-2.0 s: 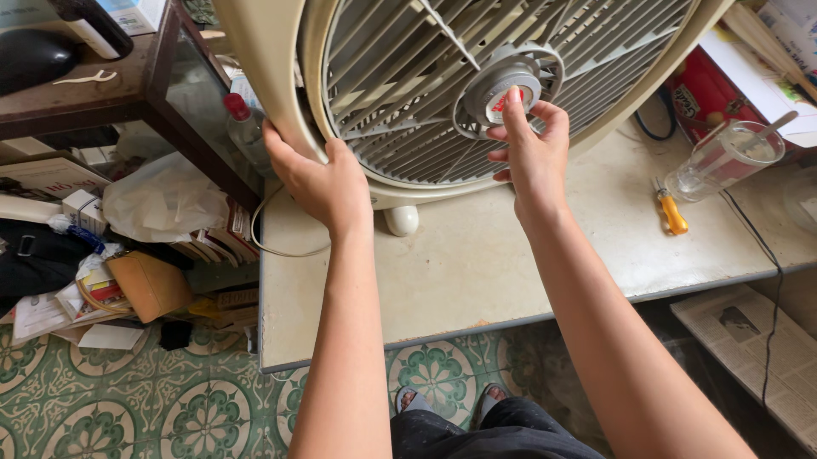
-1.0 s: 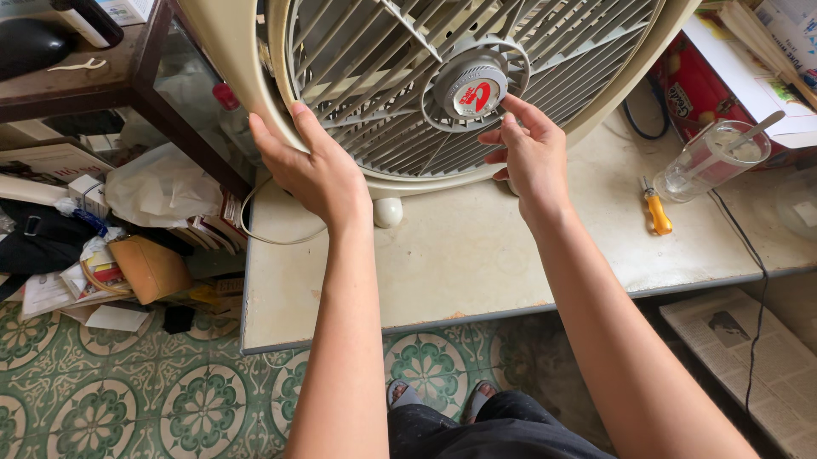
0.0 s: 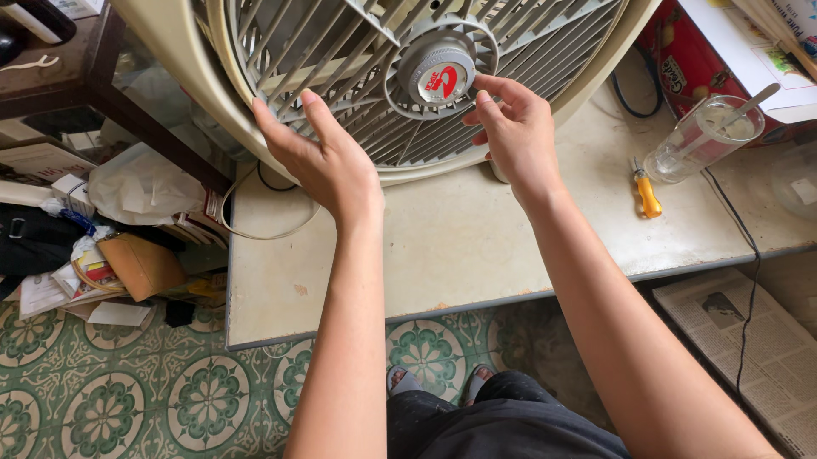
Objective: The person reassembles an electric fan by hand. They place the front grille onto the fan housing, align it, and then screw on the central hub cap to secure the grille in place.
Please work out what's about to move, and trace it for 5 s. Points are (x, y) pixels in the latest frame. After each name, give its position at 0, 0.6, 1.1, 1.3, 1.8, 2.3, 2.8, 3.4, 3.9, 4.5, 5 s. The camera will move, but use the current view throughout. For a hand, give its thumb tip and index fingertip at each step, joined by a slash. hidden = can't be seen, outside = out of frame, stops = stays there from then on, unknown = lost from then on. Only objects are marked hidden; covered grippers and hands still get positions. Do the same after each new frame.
beige electric box fan: (437, 61) (437, 61) (437, 61) (437, 61) (437, 61) (437, 61) (437, 61) (440, 54) (445, 51) (446, 41) (445, 32)
left hand: (307, 97)/(251, 98) (328, 104)/(282, 104) (351, 116)/(317, 112) (351, 124)/(321, 121) (344, 147)/(327, 143) (318, 152)/(287, 153) (295, 142)/(228, 150) (261, 128)/(185, 105) (246, 112)/(181, 81) (240, 102)/(187, 55) (245, 104)/(190, 56)
right hand: (480, 92)/(473, 77) (520, 96)/(507, 92) (552, 106)/(539, 100) (563, 109)/(548, 103) (577, 111)/(565, 105) (596, 81)/(593, 94) (604, 68)/(651, 38) (618, 40)/outside (617, 35)/outside (622, 22)/outside (631, 15)/outside

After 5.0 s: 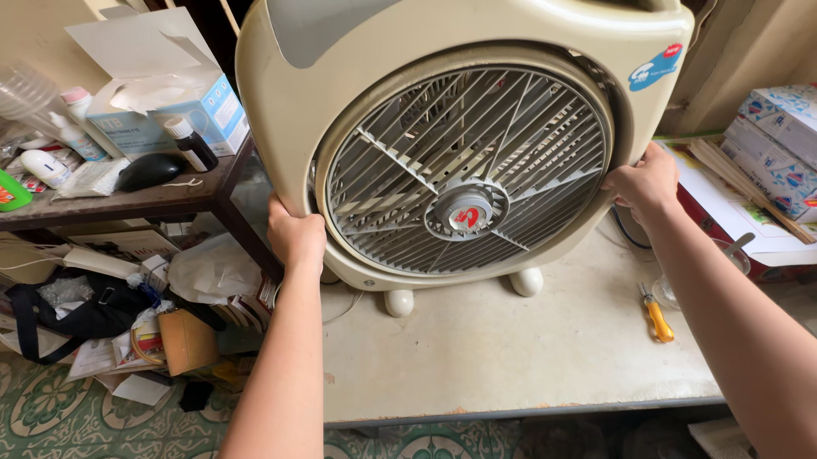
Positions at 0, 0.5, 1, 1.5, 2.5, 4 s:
left hand: (313, 221)/(284, 187) (312, 223)/(282, 186) (312, 224)/(284, 188) (308, 221)/(285, 188) (315, 221)/(282, 202) (334, 215)/(291, 216)
right hand: (608, 181)/(614, 157) (611, 185)/(619, 162) (614, 191)/(623, 167) (615, 193)/(624, 169) (621, 184)/(626, 159) (619, 176)/(652, 144)

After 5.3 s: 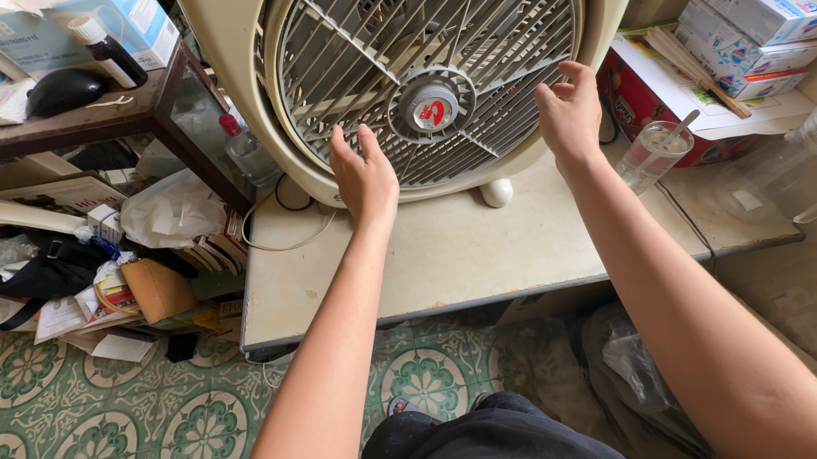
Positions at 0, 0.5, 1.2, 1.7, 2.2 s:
left hand: (362, 128)/(335, 128) (369, 147)/(362, 148) (395, 176)/(392, 176) (391, 179)/(393, 183) (381, 190)/(395, 198)
right hand: (541, 89)/(567, 65) (507, 121)/(508, 114) (478, 169)/(479, 179) (490, 175)/(488, 181) (476, 193)/(474, 195)

